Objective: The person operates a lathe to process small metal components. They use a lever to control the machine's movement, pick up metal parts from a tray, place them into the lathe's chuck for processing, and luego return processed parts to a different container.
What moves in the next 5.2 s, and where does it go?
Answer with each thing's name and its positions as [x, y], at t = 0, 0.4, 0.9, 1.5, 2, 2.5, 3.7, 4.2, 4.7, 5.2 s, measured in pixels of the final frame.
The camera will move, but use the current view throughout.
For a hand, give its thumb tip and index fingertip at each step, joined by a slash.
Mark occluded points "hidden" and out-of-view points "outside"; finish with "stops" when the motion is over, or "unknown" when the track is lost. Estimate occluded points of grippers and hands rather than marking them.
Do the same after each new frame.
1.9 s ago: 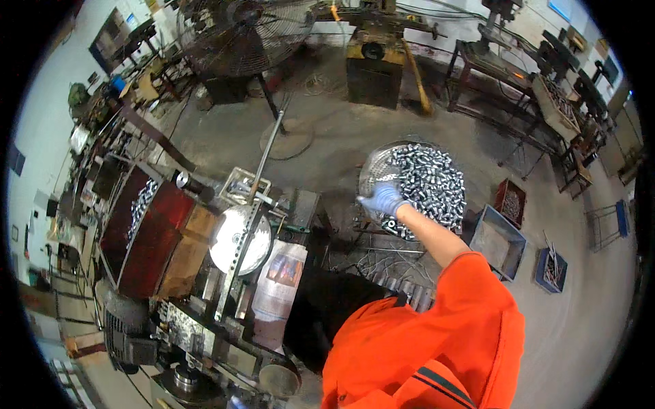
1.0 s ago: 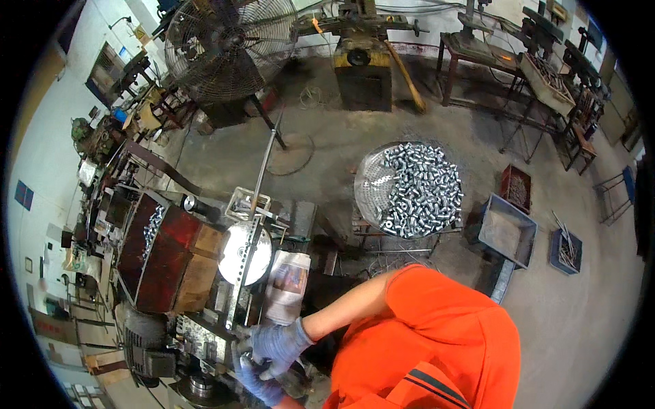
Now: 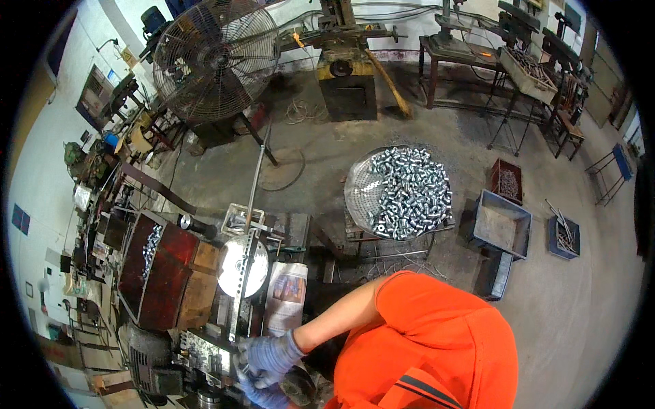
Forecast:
small metal fitting: [242, 362] [246, 351] [257, 348] [228, 362] [229, 367] [218, 350] [224, 364] [224, 364] hidden hidden
steel feed lever with disc: [259, 167] [259, 167] [259, 167] [259, 167] [259, 167] [259, 167] [248, 200] [278, 179] [333, 176] [335, 177]
left hand: [246, 367]/[248, 358] [247, 364]/[254, 362] outside outside outside outside outside outside outside outside
right hand: [263, 385]/[255, 371] [269, 375]/[261, 358] [262, 378]/[252, 366] [231, 388]/[224, 371] [236, 391]/[227, 379] [230, 391]/[220, 372] [249, 213]/[247, 203] [283, 174]/[282, 165] [373, 161]/[377, 152] [377, 167]/[375, 156]

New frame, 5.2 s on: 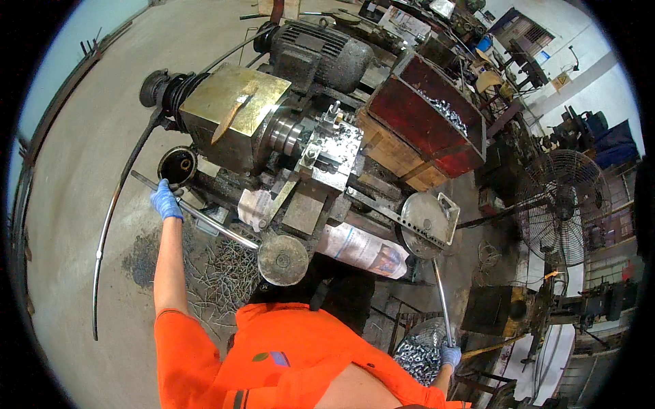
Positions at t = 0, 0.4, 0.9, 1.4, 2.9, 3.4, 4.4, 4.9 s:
right hand: [443, 342]/[452, 342] [442, 343]/[450, 345] [442, 345]/[451, 348] [441, 346]/[448, 351] [436, 348]/[444, 355] [436, 351]/[444, 356] stops

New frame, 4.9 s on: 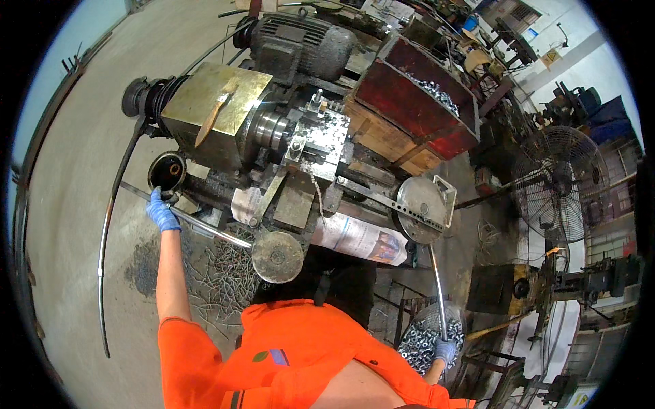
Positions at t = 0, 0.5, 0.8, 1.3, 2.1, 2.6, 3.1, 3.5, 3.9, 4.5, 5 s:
long curved clamping lever: [106, 222] [106, 222] [106, 222] [106, 222] [106, 222] [106, 222] [106, 222] [106, 222] [106, 222] [106, 222] [121, 214]
steel feed lever with disc: [439, 288] [439, 289] [437, 286] [466, 236] [474, 229] stops
curly metal shaving: [318, 191] [318, 191] [318, 191] [318, 191] [326, 202] [323, 208] [401, 290] hidden hidden hidden hidden
left hand: [157, 187]/[164, 189] [157, 187]/[163, 189] [155, 188]/[160, 189] [161, 190]/[167, 191] [165, 187]/[171, 189] [165, 205]/[172, 207] [180, 208]/[178, 206] [206, 212]/[196, 215] [206, 220]/[199, 216] [147, 210]/[143, 207] [120, 229]/[119, 241]
right hand: [439, 339]/[446, 343] [438, 339]/[445, 343] [435, 302]/[444, 302] [468, 236]/[479, 234] [326, 238]/[331, 228] [326, 246]/[330, 234] [374, 313]/[385, 311] [374, 320]/[376, 321] [383, 302]/[386, 302] [320, 160]/[329, 151] [260, 150]/[284, 140]

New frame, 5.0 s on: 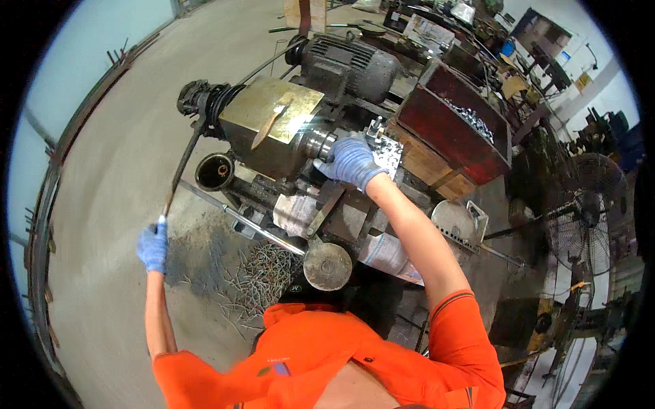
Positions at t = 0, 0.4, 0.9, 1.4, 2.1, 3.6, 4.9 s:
small metal fitting: [334, 151] [340, 150] [364, 143] [463, 179] [451, 239] [465, 363] hidden
wooden-handled brush: [271, 120] [271, 120] [271, 120] [290, 133] [325, 157] [283, 116] [283, 116]
left hand: [163, 219]/[159, 230] [185, 221]/[174, 225] [240, 160]/[232, 146] [280, 146]/[281, 128] [324, 171]/[323, 158] [289, 204]/[281, 202] [292, 200]/[288, 204]
right hand: [317, 164]/[339, 157] [321, 162]/[343, 158] [364, 148]/[379, 149] [456, 186]/[467, 174] [445, 245]/[449, 234] [463, 359]/[462, 365] [434, 337]/[438, 345]

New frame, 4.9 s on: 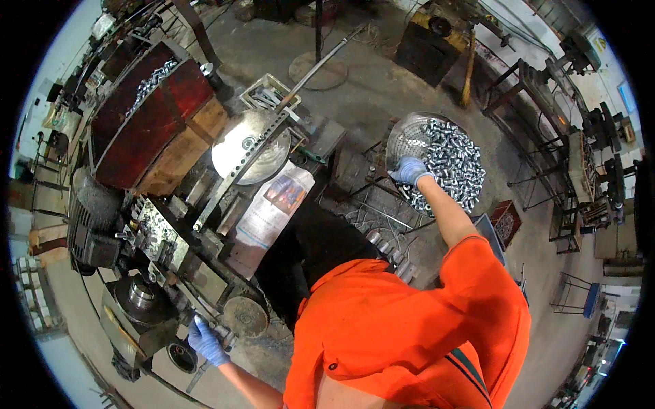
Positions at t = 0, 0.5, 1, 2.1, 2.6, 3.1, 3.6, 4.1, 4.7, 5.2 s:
small metal fitting: hidden [397, 162] [325, 163] [209, 270] [166, 245] [161, 248] [160, 239] [159, 248] [161, 260] [161, 260]
long curved clamping lever: [178, 392] [178, 392] [178, 392] [178, 392] [178, 392] outside outside outside stops
steel feed lever with disc: [322, 62] [322, 62] [322, 62] [322, 62] [322, 62] [322, 62] [322, 62] [322, 62] [315, 76] [334, 66]
left hand: [197, 317]/[202, 318] [197, 316]/[203, 317] [175, 315]/[174, 308] [189, 316]/[194, 304] outside outside outside [208, 404]/[204, 407] [225, 344]/[224, 347] [200, 380]/[203, 377]
right hand: [389, 174]/[403, 169] [389, 164]/[401, 163] [317, 174]/[320, 172] [209, 322]/[196, 318] [163, 290]/[161, 267] [161, 294]/[158, 273] [160, 297]/[157, 276] [152, 297]/[152, 278] [259, 128]/[263, 121] [328, 81]/[331, 69]

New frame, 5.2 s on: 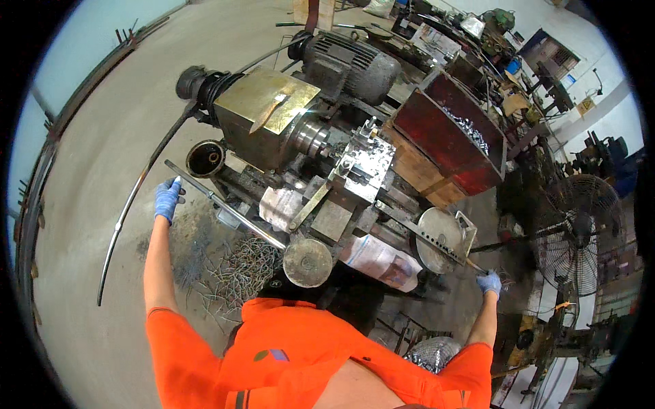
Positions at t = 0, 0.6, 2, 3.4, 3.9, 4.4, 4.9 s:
steel feed lever with disc: [482, 271] [453, 317] [448, 319] stops
left hand: [179, 178]/[181, 180] [188, 168]/[188, 170] stops
right hand: [479, 276]/[487, 274] [452, 358]/[456, 362] [444, 362]/[449, 367] [441, 364]/[449, 369] [441, 364]/[446, 370] stops

